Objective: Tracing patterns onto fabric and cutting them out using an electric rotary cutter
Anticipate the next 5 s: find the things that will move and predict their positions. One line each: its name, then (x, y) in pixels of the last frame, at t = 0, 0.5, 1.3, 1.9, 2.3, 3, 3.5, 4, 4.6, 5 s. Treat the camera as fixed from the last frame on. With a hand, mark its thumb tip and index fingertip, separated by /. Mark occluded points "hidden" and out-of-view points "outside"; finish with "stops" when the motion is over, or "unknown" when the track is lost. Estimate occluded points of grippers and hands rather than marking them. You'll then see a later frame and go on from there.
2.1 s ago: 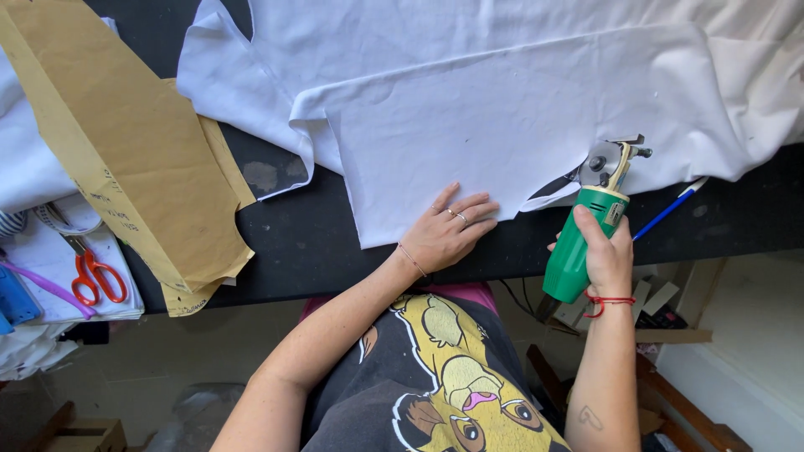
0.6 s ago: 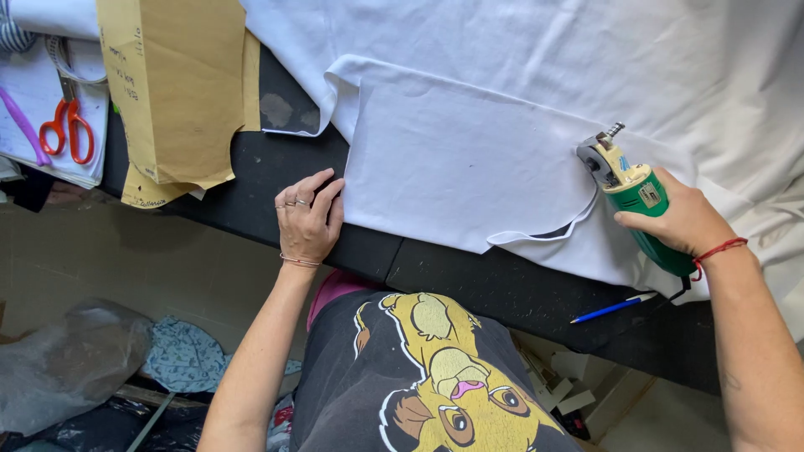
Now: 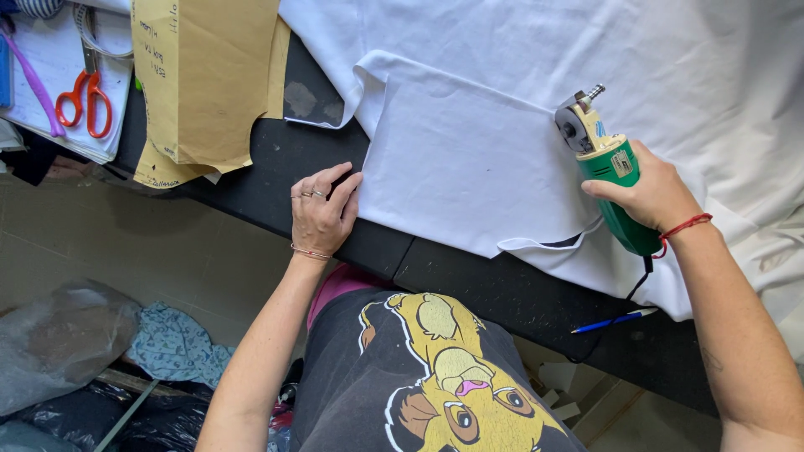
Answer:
green electric rotary cutter: (611, 173) (637, 129) (567, 104) (532, 77) (518, 64) (477, 92) (454, 90) (551, 238) (543, 288) (524, 272)
left hand: (353, 186)/(359, 175) (354, 202)/(362, 187) (349, 201)/(356, 187) (347, 202)/(351, 187) (345, 202)/(350, 188) (345, 203)/(349, 188) (344, 205)/(349, 192) (341, 209)/(347, 197) (340, 208)/(338, 214) (343, 214)/(334, 222)
right hand: (589, 188)/(605, 158) (636, 167)/(638, 132) (566, 141)/(568, 110) (535, 115)/(537, 81) (536, 95)/(532, 65) (479, 129)/(493, 100) (456, 130)/(473, 97) (547, 276)/(556, 228) (539, 320)/(550, 283) (524, 302)/(534, 268)

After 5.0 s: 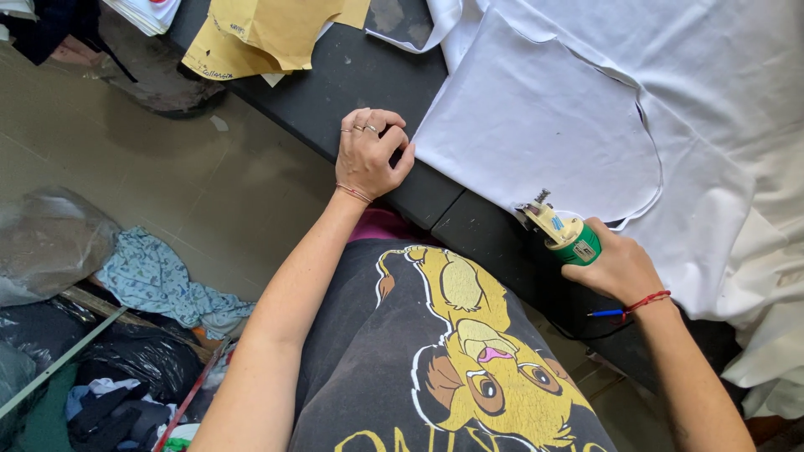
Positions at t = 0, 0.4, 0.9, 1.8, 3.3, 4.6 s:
green electric rotary cutter: (572, 241) (547, 219) (524, 214) (499, 229) (421, 209) (390, 160)
left hand: (411, 141)/(400, 147) (411, 139)/(397, 149) (406, 142)/(400, 144) (416, 189)/(435, 175) (402, 131)/(400, 126) (392, 96)/(387, 92)
right hand: (567, 269)/(582, 239) (538, 248)/(556, 212) (507, 248)/(533, 215) (472, 243)/(507, 218) (391, 200)/(429, 212) (375, 127)/(402, 171)

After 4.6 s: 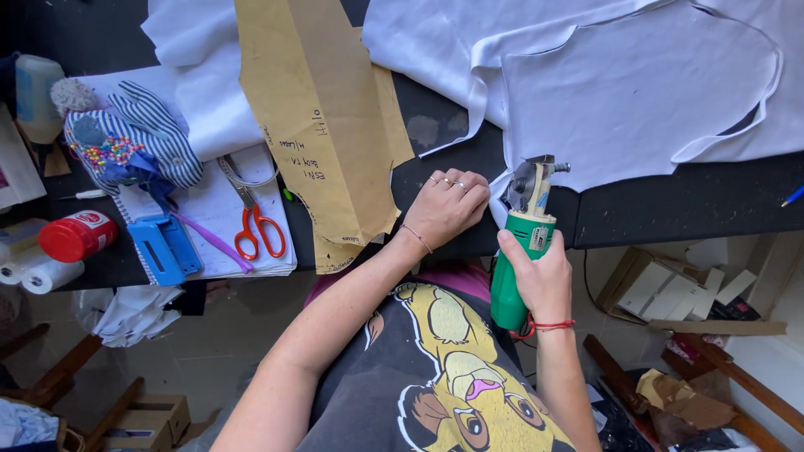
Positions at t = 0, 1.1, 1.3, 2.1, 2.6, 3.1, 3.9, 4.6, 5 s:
green electric rotary cutter: (524, 241) (567, 164) (570, 149) (533, 164) (543, 118) outside outside outside outside
white fabric bodysuit panel: (628, 94) (628, 94) (628, 94) (628, 94) (628, 94) (628, 94) (655, 96) (721, 77) (656, 77)
white fabric scrap strip: (498, 201) (498, 201) (498, 201) (498, 201) (498, 201) (574, 157) (470, 169) stops
left hand: (488, 194)/(481, 194) (485, 195)/(480, 197) (483, 197)/(479, 198) (461, 202)/(458, 204) (461, 204)/(459, 205) (529, 205)/(536, 192) (558, 151)/(534, 160) (665, 176)/(669, 114) (619, 201)/(629, 165)
right hand: (499, 231)/(533, 237) (526, 170)/(567, 160) (529, 161)/(568, 144) (498, 156)/(539, 161) (510, 114)/(549, 119) (803, 228)/outside outside (733, 121)/(687, 112) (674, 109)/(672, 97)

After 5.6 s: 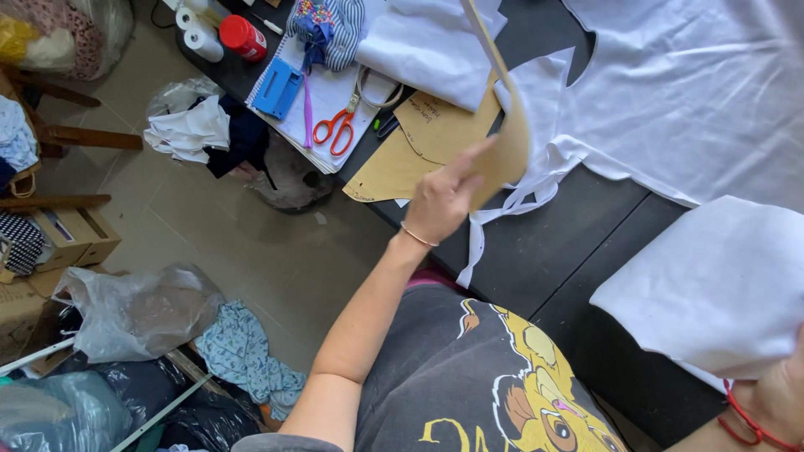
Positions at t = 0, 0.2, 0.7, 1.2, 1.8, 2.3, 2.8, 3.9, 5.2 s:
white fabric bodysuit panel: (710, 289) (708, 290) (725, 305) (753, 330) (758, 311) (767, 345) (723, 303) (549, 231) (533, 170)
white fabric bodysuit panel: (425, 53) (425, 53) (458, 19) (543, 181) (531, 184) (547, 190) (532, 188) (550, 232) (530, 165)
long brown paper pattern: (505, 119) (534, 161) (535, 93) stops
left hand: (472, 181)/(492, 142) (497, 201)/(511, 163) (425, 27)/(441, 23) (501, 201)/(511, 173) (495, 162)/(487, 146) (581, 268)/(576, 249) (553, 215)/(572, 258) (518, 168)/(511, 140) (524, 222)/(540, 207)

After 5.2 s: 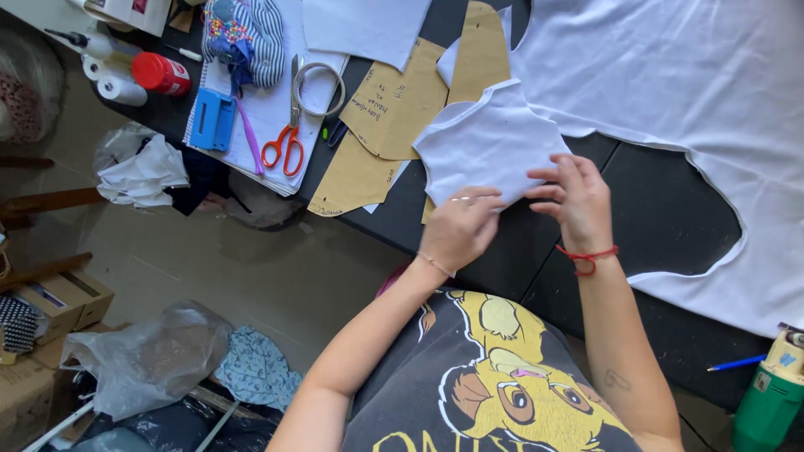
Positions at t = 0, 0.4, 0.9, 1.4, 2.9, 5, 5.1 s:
green electric rotary cutter: (771, 395) (771, 395) (771, 395) (791, 381) (611, 230) hidden (531, 231)
white fabric bodysuit panel: (490, 151) (495, 141) outside outside stops
white fabric bodysuit panel: (484, 151) (487, 139) outside hidden hidden hidden hidden
white fabric scrap strip: (452, 257) (452, 257) (452, 257) (452, 257) (438, 202) (116, 199) (89, 182)
left hand: (490, 210)/(502, 192) (481, 180)/(506, 150) outside (593, 140)/(604, 134) (503, 202)/(502, 184) (69, 190)/(78, 187) (71, 174)/(73, 176)
right hand: (565, 158)/(555, 155) (625, 231)/(614, 229) (652, 270)/(649, 267) (734, 392)/outside (601, 259)/(614, 226) unknown

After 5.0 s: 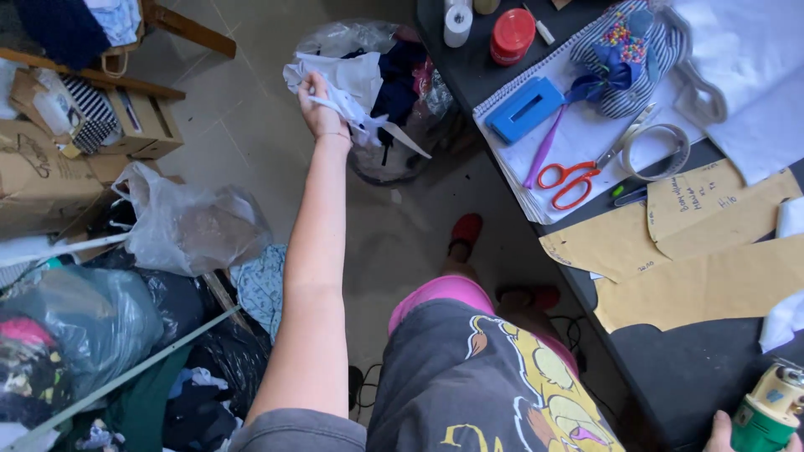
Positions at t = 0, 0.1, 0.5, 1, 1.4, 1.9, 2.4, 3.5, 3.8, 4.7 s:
green electric rotary cutter: hidden (767, 417) (761, 416) (746, 426) (745, 433) stops
large white fabric sheet: (785, 314) (785, 314) (785, 314) (785, 314) (785, 314) outside outside outside outside outside
long brown paper pattern: (697, 286) (697, 286) (697, 286) (703, 277) (661, 203) (670, 188) stops
white fabric scrap strip: (345, 110) (330, 78) (419, 71) hidden hidden hidden hidden hidden hidden hidden
left hand: (316, 78)/(318, 77) (321, 61)/(315, 60) (587, 233)/(591, 237) (669, 308)/(702, 266) (648, 249)/(650, 218) outside (711, 234)/(716, 240) outside outside outside

